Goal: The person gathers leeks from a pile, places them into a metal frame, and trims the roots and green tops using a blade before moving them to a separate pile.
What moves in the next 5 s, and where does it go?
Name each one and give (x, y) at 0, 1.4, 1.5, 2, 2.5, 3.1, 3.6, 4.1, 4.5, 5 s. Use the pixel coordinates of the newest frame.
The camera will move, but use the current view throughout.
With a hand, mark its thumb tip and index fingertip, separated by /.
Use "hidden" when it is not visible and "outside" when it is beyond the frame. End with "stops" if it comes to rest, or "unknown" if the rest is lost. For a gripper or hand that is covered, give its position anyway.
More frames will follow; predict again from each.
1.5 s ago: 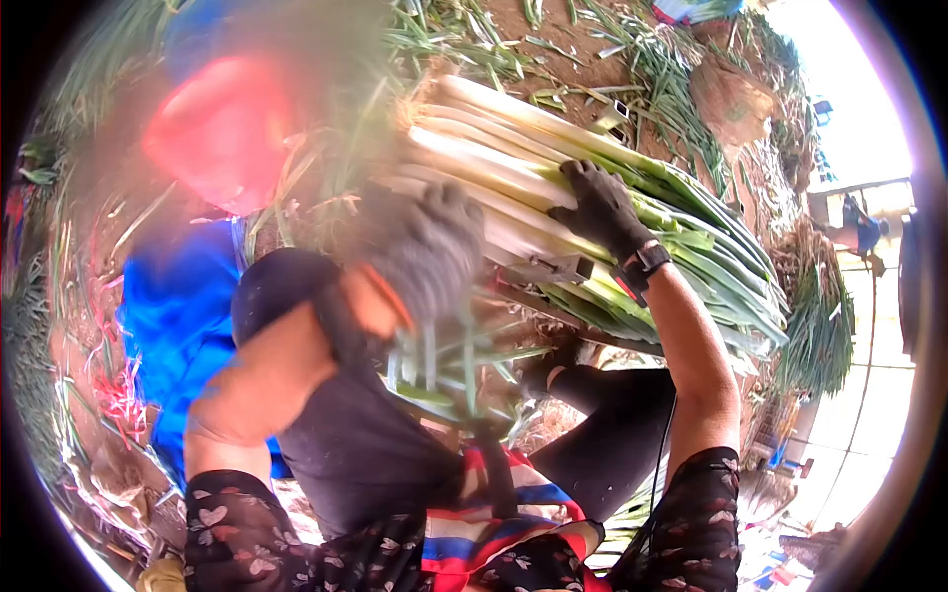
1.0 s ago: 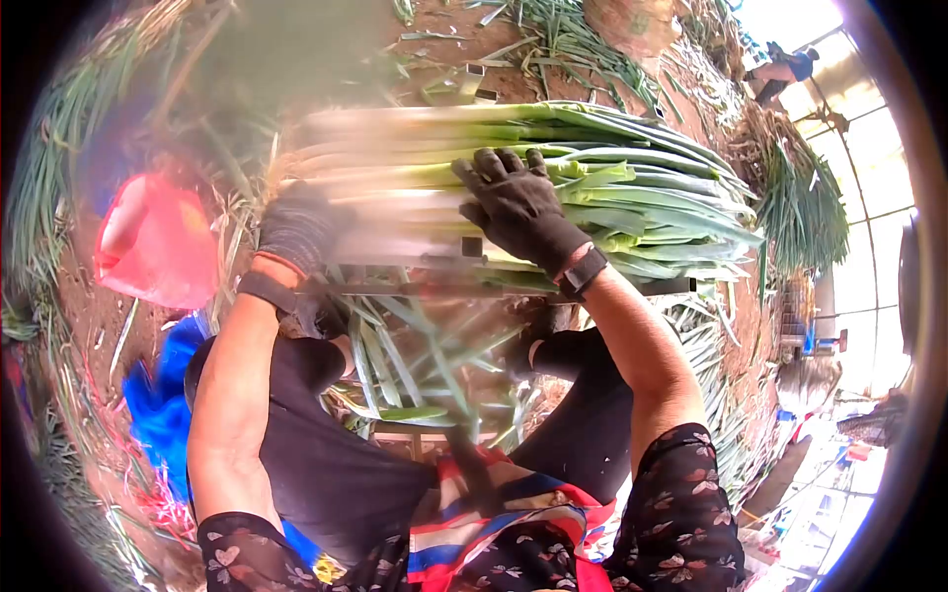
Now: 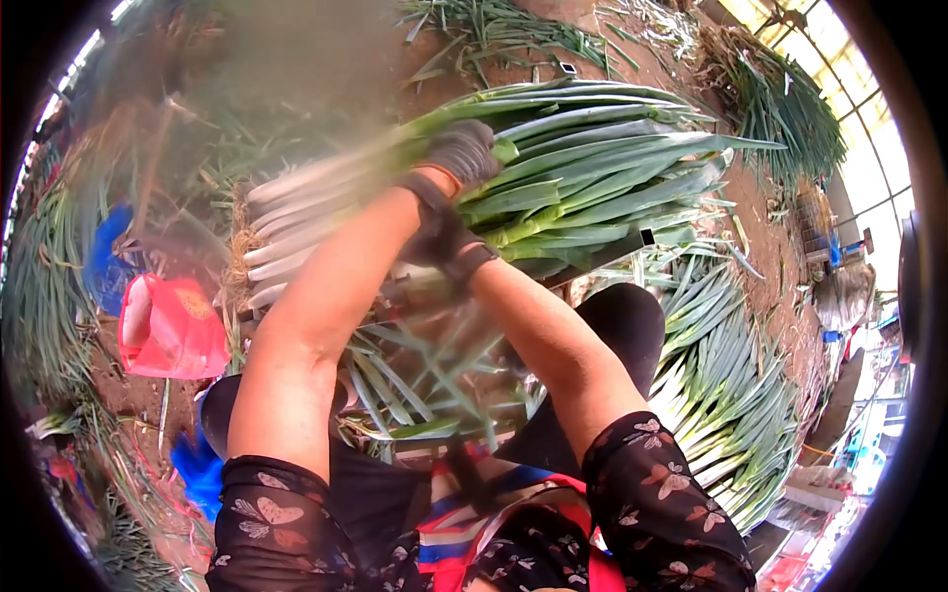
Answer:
pair of green and white leeks: hidden hidden hidden (663, 340) (669, 344) (725, 378) (661, 419) (590, 441) (835, 451) (807, 427)
left hand: (497, 164)/(481, 148) (302, 248)/(282, 236) (301, 250)/(282, 235) (274, 260)/(267, 242) (269, 274)/(263, 262) (685, 509)/(693, 432) (532, 514)/(566, 478) (248, 534)/(191, 509) (639, 471)/(688, 406) (627, 399)/(636, 381)
right hand: (388, 240)/(384, 216) (468, 234)/(459, 199) (643, 249)/(635, 223) (612, 368)/(627, 375) (621, 372)/(622, 376) (649, 427)/(649, 409) (590, 518)/(586, 493) (586, 447)/(594, 421) (800, 483)/(814, 426) (780, 520)/(792, 462)

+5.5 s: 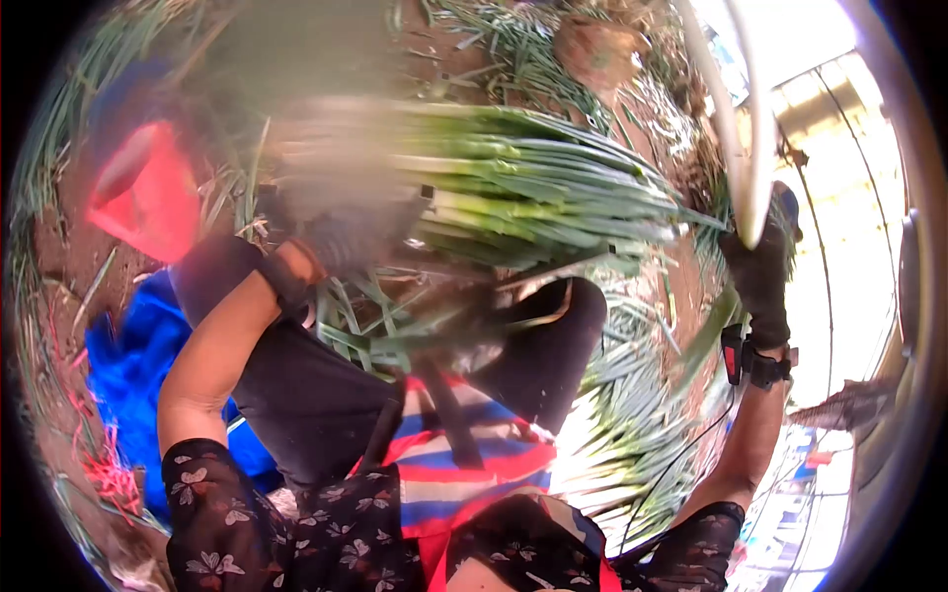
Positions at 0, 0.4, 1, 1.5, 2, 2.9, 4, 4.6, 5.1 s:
pair of green and white leeks: (752, 215) (463, 115) (410, 114) (461, 118) hidden hidden hidden hidden hidden
pair of green and white leeks: hidden hidden hidden hidden hidden (571, 380) (642, 358) (671, 343) (639, 332)
left hand: (382, 258)/(376, 228) (367, 175)/(363, 151) (363, 130)/(348, 107) (377, 136)/(358, 122) (360, 142)/(346, 123) (328, 139)/(308, 123) (607, 401)/(614, 394) (630, 349)/(620, 292) (580, 393)/(562, 311)
right hand: (729, 238)/(733, 207) (483, 122)/(483, 108) (420, 140)/(422, 117) (462, 144)/(472, 119) (569, 190)/(574, 172) (527, 386)/(525, 391) (604, 363)/(598, 353) (635, 336)/(637, 327) (581, 373)/(580, 352)

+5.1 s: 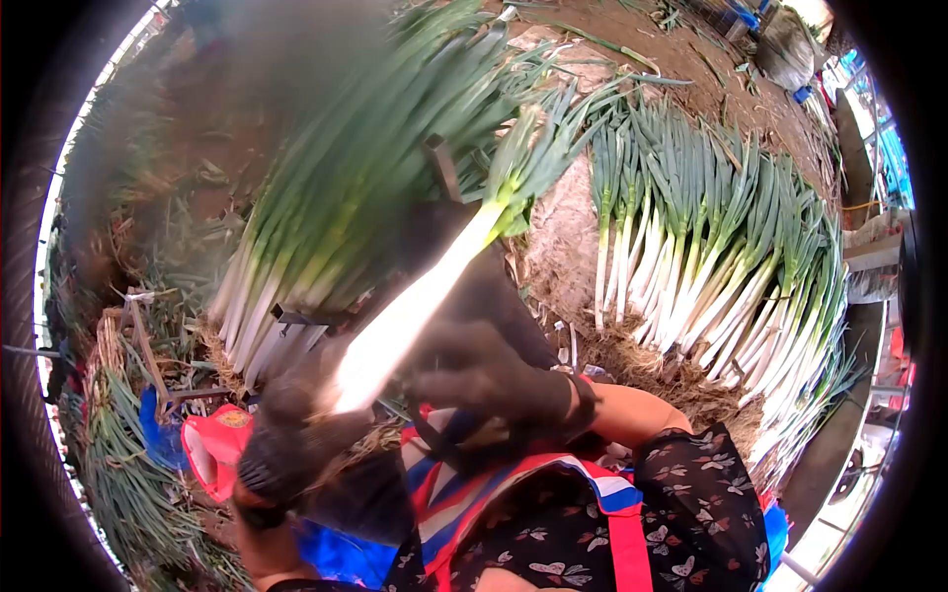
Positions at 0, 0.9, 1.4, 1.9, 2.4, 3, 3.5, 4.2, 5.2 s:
pair of green and white leeks: (471, 240) (467, 76) (511, 110) (559, 98) (365, 72) (240, 213) (235, 255) (245, 246) (248, 238)
left hand: (370, 450)/(333, 361) (408, 324)/(370, 268) (458, 270)/(448, 249) (307, 392)/(297, 376) (425, 391)/(416, 381) (255, 263)/(244, 263) (265, 269)/(248, 261) (265, 269)/(246, 263) (242, 325)/(225, 317)
right hand: (420, 380)/(409, 353) (421, 150)/(396, 114) (433, 189)/(400, 122) (507, 112)/(501, 66) (393, 71)/(377, 53) (246, 194)/(238, 191) (245, 261)/(239, 244) (259, 236)/(245, 236) (276, 218)/(262, 185)

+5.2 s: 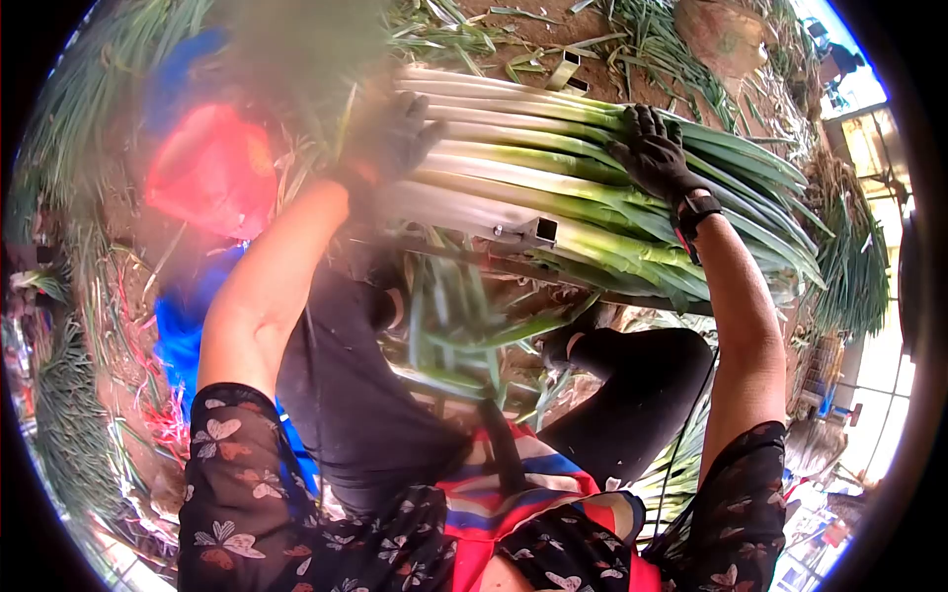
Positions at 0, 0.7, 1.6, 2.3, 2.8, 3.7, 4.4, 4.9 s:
pair of green and white leeks: hidden hidden (657, 422) (660, 411) (679, 414) (723, 457) (611, 435) (544, 404)
left hand: (441, 138)/(426, 102) (419, 142)/(409, 107) (470, 323)/(467, 290) (548, 344)/(542, 330) (695, 453)/(709, 437) (677, 514)/(699, 459) (579, 435)/(605, 409) (603, 431)/(608, 419)
right hand: (611, 147)/(630, 108) (726, 354)/(736, 347) (616, 437)/(622, 439) (608, 422)/(610, 417) (634, 423)/(635, 412) (652, 421)/(688, 401) (612, 423)/(631, 370) (606, 420)/(636, 362)

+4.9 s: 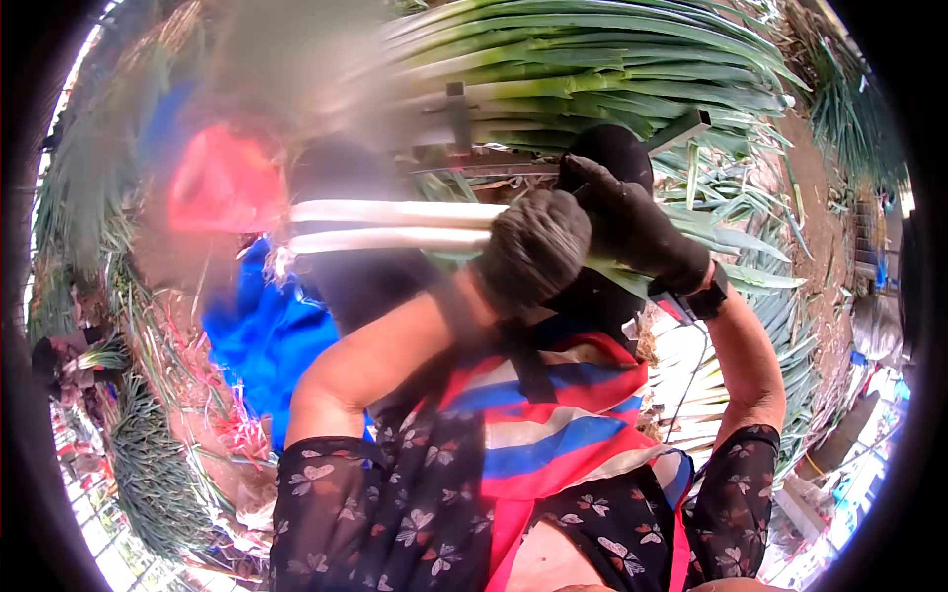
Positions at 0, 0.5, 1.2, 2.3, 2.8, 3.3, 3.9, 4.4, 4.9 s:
pair of green and white leeks: (496, 229) (509, 235) (511, 232) (451, 66) (446, 66) (457, 64) (455, 67) (448, 65) (458, 62)
left hand: (570, 243)/(569, 227) (570, 222)/(569, 210) (294, 251)/(278, 262) (295, 143)/(281, 108) (351, 96)/(338, 81) (354, 95)/(335, 76) (393, 98)/(386, 77) (339, 102)/(339, 96) (317, 105)/(306, 87)
right hand: (575, 235)/(571, 158) (572, 226)/(587, 139) (565, 257)/(562, 187) (466, 90)/(473, 51) (485, 74)/(466, 45) (489, 67)/(470, 30) (520, 98)/(476, 38) (517, 90)/(479, 39) (517, 98)/(477, 39)

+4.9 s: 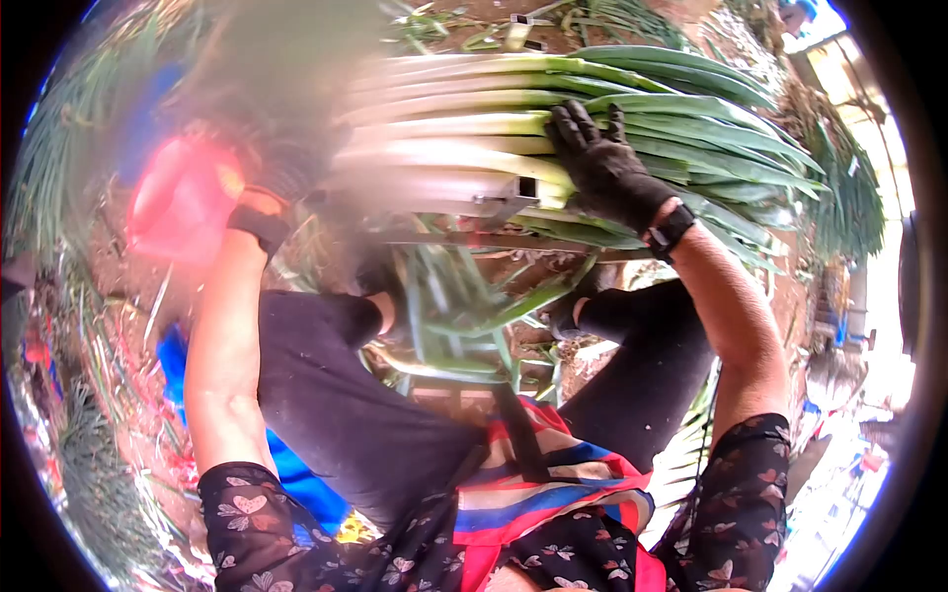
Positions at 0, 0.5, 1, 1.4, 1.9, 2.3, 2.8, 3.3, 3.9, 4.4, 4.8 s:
pair of green and white leeks: (526, 145) (573, 149) (573, 149) (573, 149) (573, 149) (573, 149) (573, 149) (573, 149) (573, 149) (573, 149) (590, 112)
left hand: (324, 143)/(313, 115) (358, 161)/(373, 149) (360, 151)/(373, 134) (364, 141)/(351, 128) (387, 161)/(363, 140) (411, 244)/(379, 217) (445, 258)/(428, 236) (466, 258)/(454, 246) (466, 223)/(470, 175) (429, 182)/(434, 153) (431, 112)/(431, 80)
right hand: (574, 199)/(551, 121) (637, 201)/(631, 166) (664, 258)/(689, 200) (644, 463)/(650, 460) (647, 462)/(650, 469) (657, 449)/(657, 456) (661, 439)/(656, 450) (648, 439)/(645, 440) (686, 414)/(707, 410) (651, 230)/(651, 178) (732, 164)/(727, 112)

